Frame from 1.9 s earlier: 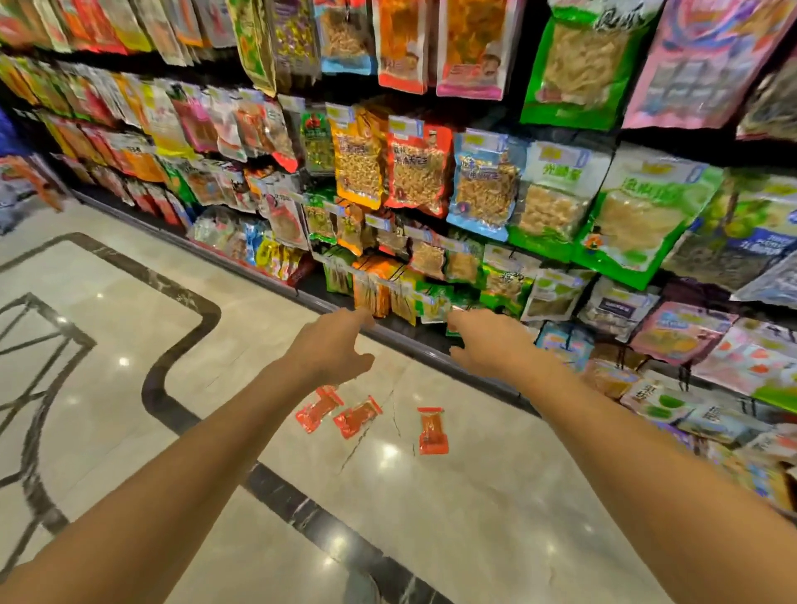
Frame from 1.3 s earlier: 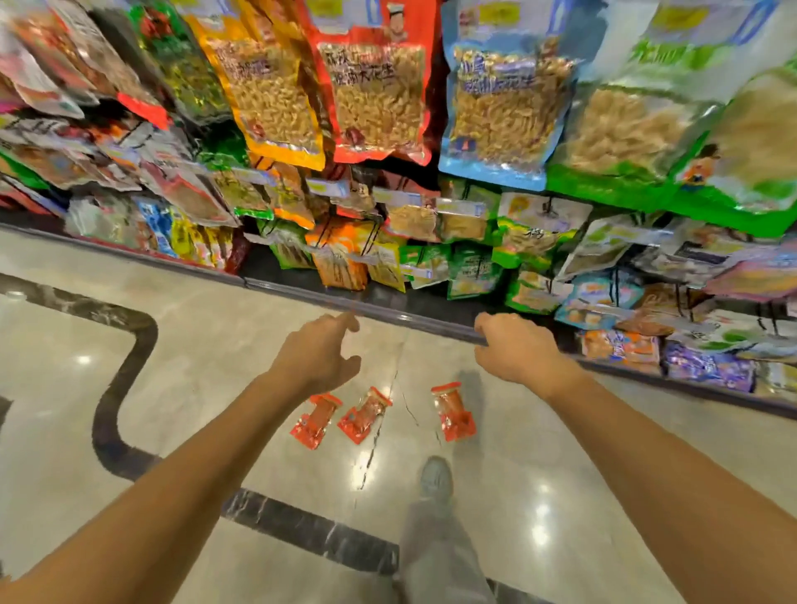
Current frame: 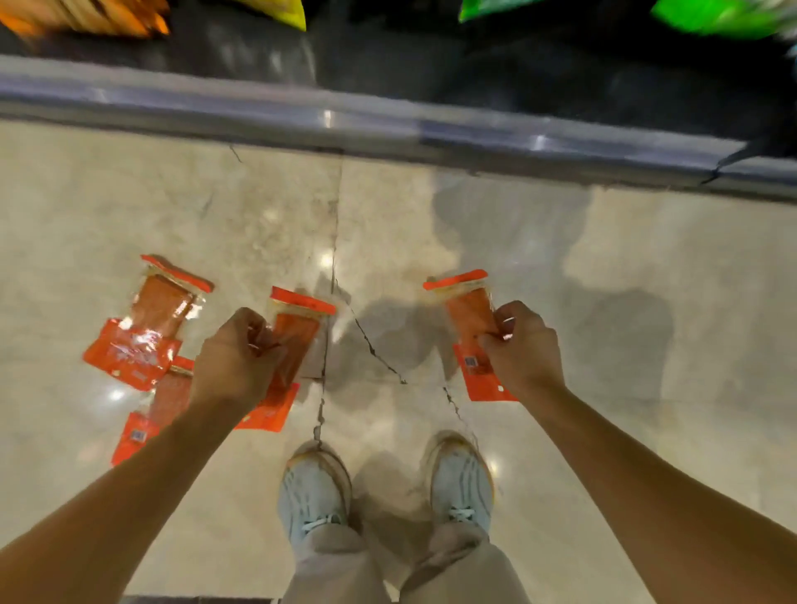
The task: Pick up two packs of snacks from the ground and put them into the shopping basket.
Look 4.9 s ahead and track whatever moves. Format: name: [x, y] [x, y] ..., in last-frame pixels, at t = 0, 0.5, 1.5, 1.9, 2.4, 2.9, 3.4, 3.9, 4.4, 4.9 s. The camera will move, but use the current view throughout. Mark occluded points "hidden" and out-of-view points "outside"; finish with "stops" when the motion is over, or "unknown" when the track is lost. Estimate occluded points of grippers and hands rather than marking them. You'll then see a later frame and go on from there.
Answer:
orange-red snack packet: [284, 359] hidden hidden hidden hidden hidden hidden hidden outside outside
orange-red snack packet: [474, 335] hidden hidden hidden hidden hidden hidden hidden outside outside

